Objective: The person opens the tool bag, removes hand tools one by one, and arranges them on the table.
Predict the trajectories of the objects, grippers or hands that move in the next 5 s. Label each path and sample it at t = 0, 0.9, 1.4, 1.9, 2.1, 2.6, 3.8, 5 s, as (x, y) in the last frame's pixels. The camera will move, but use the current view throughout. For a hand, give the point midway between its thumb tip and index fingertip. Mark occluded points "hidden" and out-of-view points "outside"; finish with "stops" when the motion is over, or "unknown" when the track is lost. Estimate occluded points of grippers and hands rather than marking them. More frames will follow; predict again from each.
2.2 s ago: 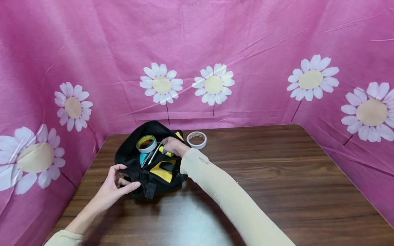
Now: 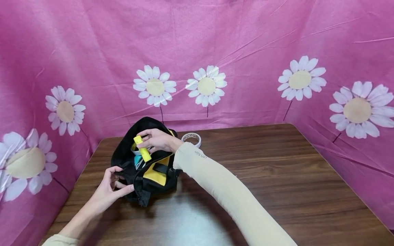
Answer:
yellow glue stick: (142, 148) (152, 130) (180, 122) (203, 129) (206, 131) (209, 140) (206, 143) (204, 142)
right hand: (138, 141) (149, 121) (180, 112) (205, 121) (210, 125) (212, 133) (211, 138) (209, 138)

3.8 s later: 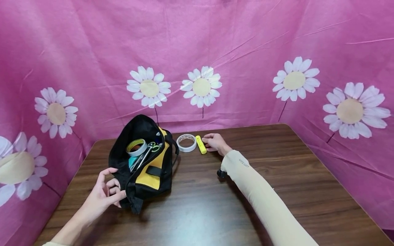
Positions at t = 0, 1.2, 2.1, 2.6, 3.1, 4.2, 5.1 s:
right hand: (207, 139) (205, 139) (204, 129) (181, 120) (158, 117) (121, 122) (146, 145)

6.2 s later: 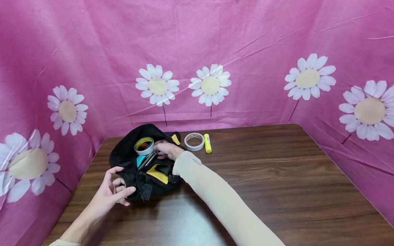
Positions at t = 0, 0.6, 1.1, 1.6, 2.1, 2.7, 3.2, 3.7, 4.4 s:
black and white utility knife: (148, 160) (147, 161) (146, 161) (146, 161) (142, 159) (142, 156) (142, 155) (143, 149) (158, 129)
right hand: (155, 147) (152, 152) (151, 159) (150, 159) (146, 154) (141, 146) (139, 145) (138, 134) (153, 106)

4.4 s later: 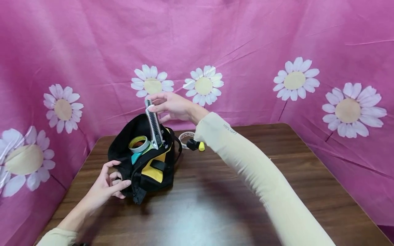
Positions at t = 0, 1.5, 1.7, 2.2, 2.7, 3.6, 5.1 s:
black and white utility knife: (154, 125) (209, 128) (212, 131) (215, 137) (214, 139) (212, 141) (211, 145)
right hand: (148, 104) (209, 111) (212, 114) (217, 121) (216, 124) (214, 128) (213, 133)

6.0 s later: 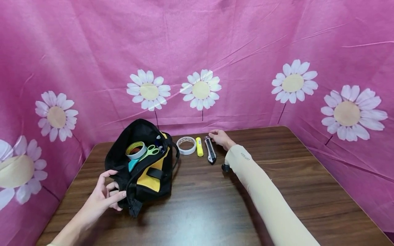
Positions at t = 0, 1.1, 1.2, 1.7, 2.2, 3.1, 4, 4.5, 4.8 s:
right hand: (213, 134) (192, 112) (186, 110) (157, 108) (137, 120) (134, 139) (155, 143) (158, 144) (156, 151)

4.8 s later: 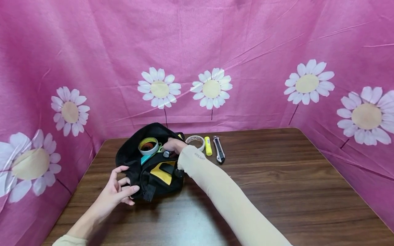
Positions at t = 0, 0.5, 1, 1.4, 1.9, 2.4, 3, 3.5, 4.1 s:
blue and white glue stick: hidden (161, 146) (157, 153) (153, 157) (150, 158) (149, 154) (152, 146) (156, 145) (189, 132)
right hand: (165, 149) (163, 150) (159, 151) (158, 152) (154, 152) (151, 145) (148, 136) (150, 135) (183, 121)

